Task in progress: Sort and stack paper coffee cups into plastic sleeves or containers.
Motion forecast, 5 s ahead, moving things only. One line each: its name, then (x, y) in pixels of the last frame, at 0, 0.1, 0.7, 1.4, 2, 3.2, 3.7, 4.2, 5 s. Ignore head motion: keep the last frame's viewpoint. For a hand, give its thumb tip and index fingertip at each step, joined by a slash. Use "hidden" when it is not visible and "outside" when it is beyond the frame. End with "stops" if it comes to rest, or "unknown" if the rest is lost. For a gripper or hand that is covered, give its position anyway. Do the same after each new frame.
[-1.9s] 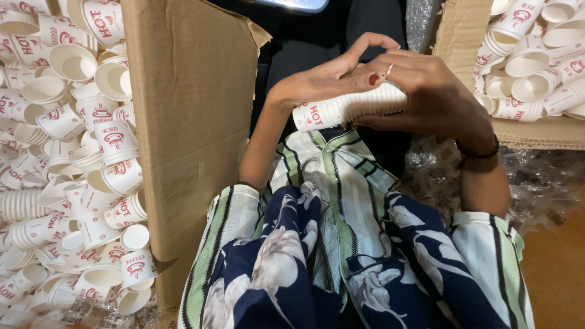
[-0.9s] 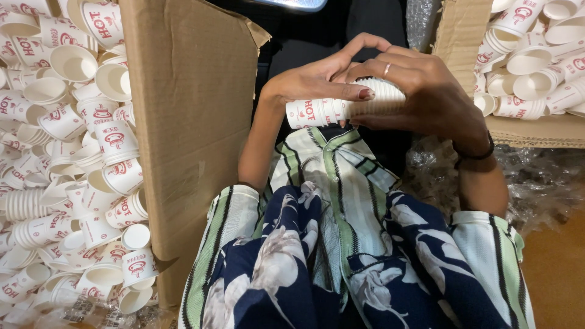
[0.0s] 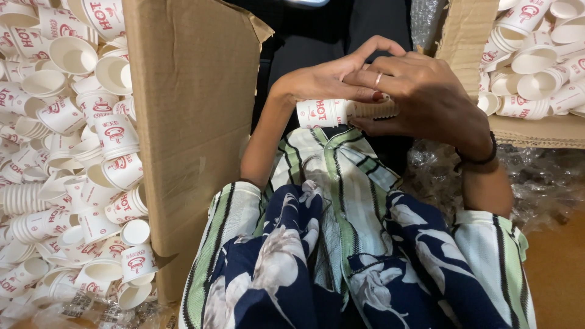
stack of white paper cups: (347, 110) (347, 111) (347, 107) (375, 89) (369, 79) (367, 135) (373, 158) (380, 160) (385, 140)
left hand: (382, 99)/(404, 55) (383, 99)/(402, 55) (384, 99)/(407, 65) (382, 68)/(420, 44) (368, 39)/(399, 49) (390, 122)/(410, 72) (384, 157)/(393, 117) (363, 195)/(394, 122) (409, 176)/(357, 104)
right hand: (353, 120)/(353, 81) (355, 122)/(354, 84) (354, 118)/(357, 76) (553, 23)/(552, 19) (500, 35)/(498, 17) (415, 114)/(396, 100) (564, 179)/(580, 191) (512, 161)/(526, 158) (476, 131)/(480, 133)

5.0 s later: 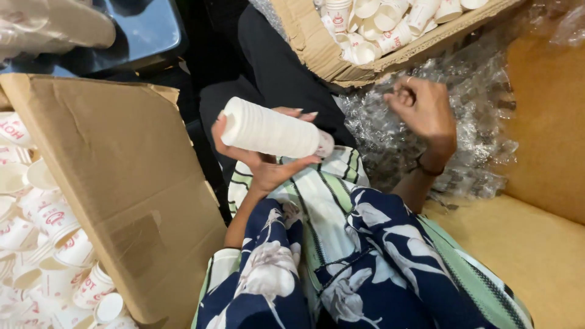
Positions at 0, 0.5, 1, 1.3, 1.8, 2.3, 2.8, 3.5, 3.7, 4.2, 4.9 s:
stack of white paper cups: (276, 132) (279, 144) (314, 128) (314, 114) (296, 128) (293, 129) (305, 130) (308, 145) (299, 125) (268, 126) (262, 115)
clear plastic sleeve: hidden (328, 93) (295, 65) (299, 52) (308, 61) (298, 68) (295, 91) (306, 136) (296, 120) (270, 126) (263, 116)
left hand: (320, 153)/(231, 114) (320, 143)/(290, 116) (336, 166)/(327, 172) (285, 138)/(272, 135) (273, 104)/(270, 93) (269, 113)/(265, 103) (280, 132)/(282, 126) (296, 168)/(297, 161) (294, 148)/(294, 143) (307, 148)/(307, 141) (286, 140)/(277, 113)
right hand: (394, 97)/(398, 97) (325, 107)/(326, 107) (327, 118)/(322, 72) (323, 105)/(307, 68) (299, 125)/(304, 87) (289, 118)/(296, 89) (322, 122)/(319, 120) (339, 167)/(323, 182) (317, 156)/(318, 148) (315, 138)/(319, 139) (297, 145)/(295, 140)

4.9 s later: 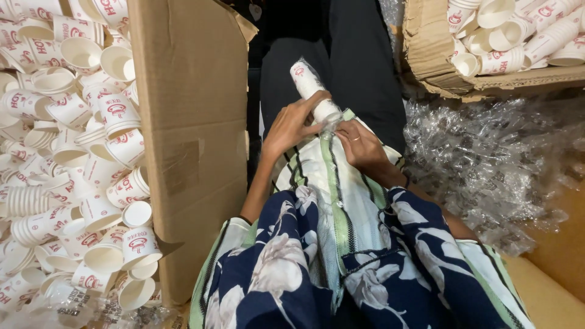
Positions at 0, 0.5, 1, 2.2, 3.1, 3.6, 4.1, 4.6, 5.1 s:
stack of white paper cups: (314, 92) (307, 64) outside hidden hidden hidden hidden hidden hidden
clear plastic sleeve: (315, 93) (307, 64) outside hidden hidden hidden hidden hidden hidden
left hand: (330, 126)/(331, 95) (302, 104)/(309, 78) (292, 104)/(289, 77) (389, 287)/(439, 317) outside unknown
right hand: (338, 135)/(339, 129) (325, 133)/(314, 109) (309, 32)/outside (562, 36)/(579, 26) (497, 4)/outside unknown

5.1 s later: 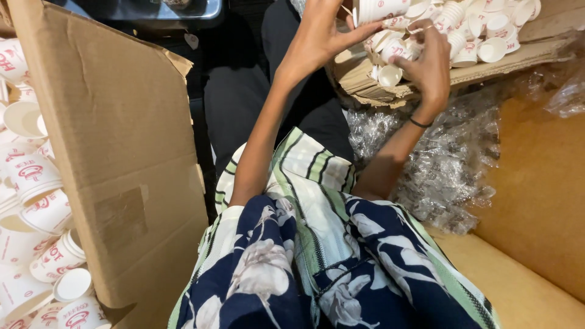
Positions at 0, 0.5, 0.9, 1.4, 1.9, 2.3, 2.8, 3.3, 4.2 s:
stack of white paper cups: (379, 9) (378, 14) (367, 0) (362, 7) (381, 38) (337, 24) (333, 8) (349, 61) (332, 82)
white paper cup with red print: (399, 49) (421, 26) hidden hidden hidden hidden hidden hidden hidden
left hand: (378, 27)/outside (376, 28)/outside (360, 16)/outside (359, 22)/outside (379, 51)/(385, 14) (337, 39)/(332, 9) (336, 29)/outside (354, 69)/(350, 48) (336, 81)/(335, 70)
right hand: (391, 61)/(414, 28) (416, 41)/(434, 12) (385, 25)/outside (393, 27)/(412, 29) (382, 57)/(436, 1) (380, 32)/outside (376, 1)/outside (398, 61)/(423, 45) (414, 41)/(459, 21)

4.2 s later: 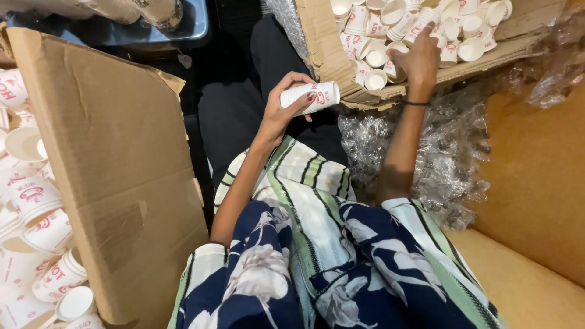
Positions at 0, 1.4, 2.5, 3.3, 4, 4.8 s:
white paper cup with red print: hidden hidden hidden hidden (353, 8) (315, 82)
left hand: (313, 96)/(312, 85) (292, 94)/(307, 82) (295, 90)/(308, 79) (286, 88)/(303, 76) (281, 89)/(300, 78) (288, 86)/(300, 78)
right hand: (389, 50)/(428, 30) outside (333, 115)/(335, 84) (369, 49)/(369, 24) (347, 26)/outside (324, 77)/(300, 50)

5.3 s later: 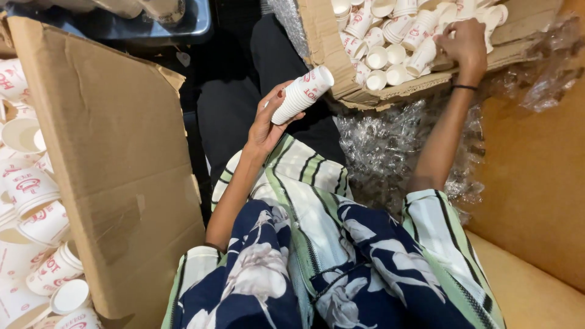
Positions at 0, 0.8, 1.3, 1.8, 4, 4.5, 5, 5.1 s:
stack of white paper cups: (302, 95) (300, 104) (306, 103) (300, 99) (296, 100) (286, 100) (299, 98) (300, 96)
right hand: (436, 42)/(450, 36) (339, 98)/(327, 57) (331, 102)/(321, 68) (353, 55)/(354, 48) outside (320, 102)/(318, 76) unknown

